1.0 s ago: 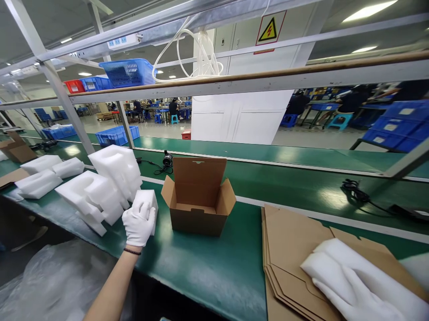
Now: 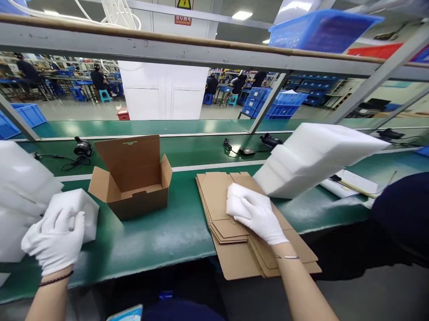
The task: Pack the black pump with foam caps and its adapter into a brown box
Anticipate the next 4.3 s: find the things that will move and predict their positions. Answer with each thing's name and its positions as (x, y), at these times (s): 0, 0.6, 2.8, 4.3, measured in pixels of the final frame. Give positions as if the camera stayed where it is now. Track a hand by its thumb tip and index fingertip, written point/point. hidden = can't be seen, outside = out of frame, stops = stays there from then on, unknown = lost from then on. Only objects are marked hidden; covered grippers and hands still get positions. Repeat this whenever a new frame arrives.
black power adapter with cord: (247, 152) (247, 152) (221, 100) (201, 210)
left hand: (80, 214)/(71, 211) (129, 207)/(133, 198) (138, 251)/(138, 240) (181, 238)/(188, 229)
right hand: (237, 213)/(240, 199) (242, 210)/(244, 200) (236, 80)/(235, 93) (203, 232)/(201, 214)

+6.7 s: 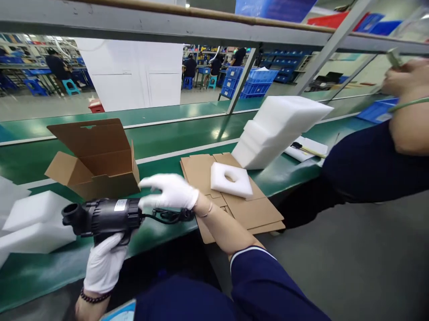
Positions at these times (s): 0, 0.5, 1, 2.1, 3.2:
black pump: (106, 218) hidden hidden (93, 227) (90, 243)
white foam cap with round hole: (231, 179) (210, 161) (140, 230) (134, 211) (131, 214)
white notched foam cap: (37, 223) (37, 223) (37, 223) (37, 223) outside
right hand: (146, 194)/(146, 177) (197, 178)/(212, 160) (128, 224)/(129, 214) (86, 242)/(84, 238) (89, 234)/(93, 236)

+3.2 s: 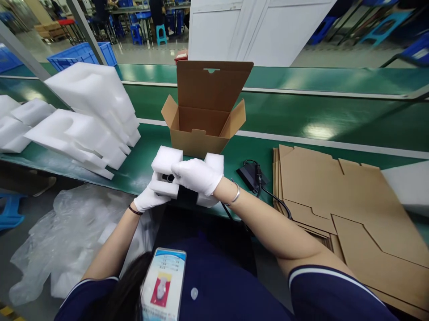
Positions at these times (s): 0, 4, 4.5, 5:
black pump: (182, 185) (192, 184) (210, 96) (211, 121)
white foam cap with round hole: (211, 178) (218, 179) (250, 93) (238, 107)
white notched foam cap: (166, 171) (171, 176) (181, 85) (191, 107)
right hand: (177, 177)/(180, 181) (215, 190)/(216, 173) (238, 119)/(248, 87) (240, 107)/(234, 90)

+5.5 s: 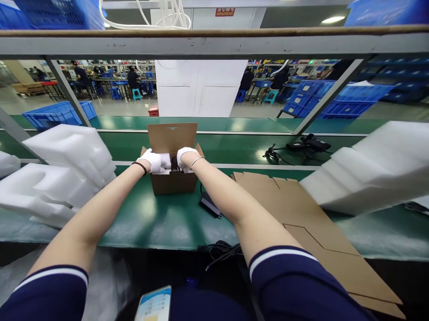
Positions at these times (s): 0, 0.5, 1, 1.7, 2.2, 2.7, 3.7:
black power adapter with cord: (210, 206) (210, 206) (219, 213) (229, 179) (179, 163) (181, 177) (197, 180)
white notched foam cap: (162, 163) (162, 169) (160, 174) stops
left hand: (163, 170)/(164, 168) (164, 168)/(165, 166) (213, 209)/(209, 200) (193, 189)/(190, 154) (191, 202)/(193, 179) (191, 200)/(191, 181) (191, 188)/(200, 179)
right hand: (184, 166)/(183, 164) (214, 194)/(218, 188) (210, 226)/(204, 219) (218, 184)/(223, 171) (187, 163)/(185, 155) (180, 174)/(179, 172) (204, 182)/(206, 164)

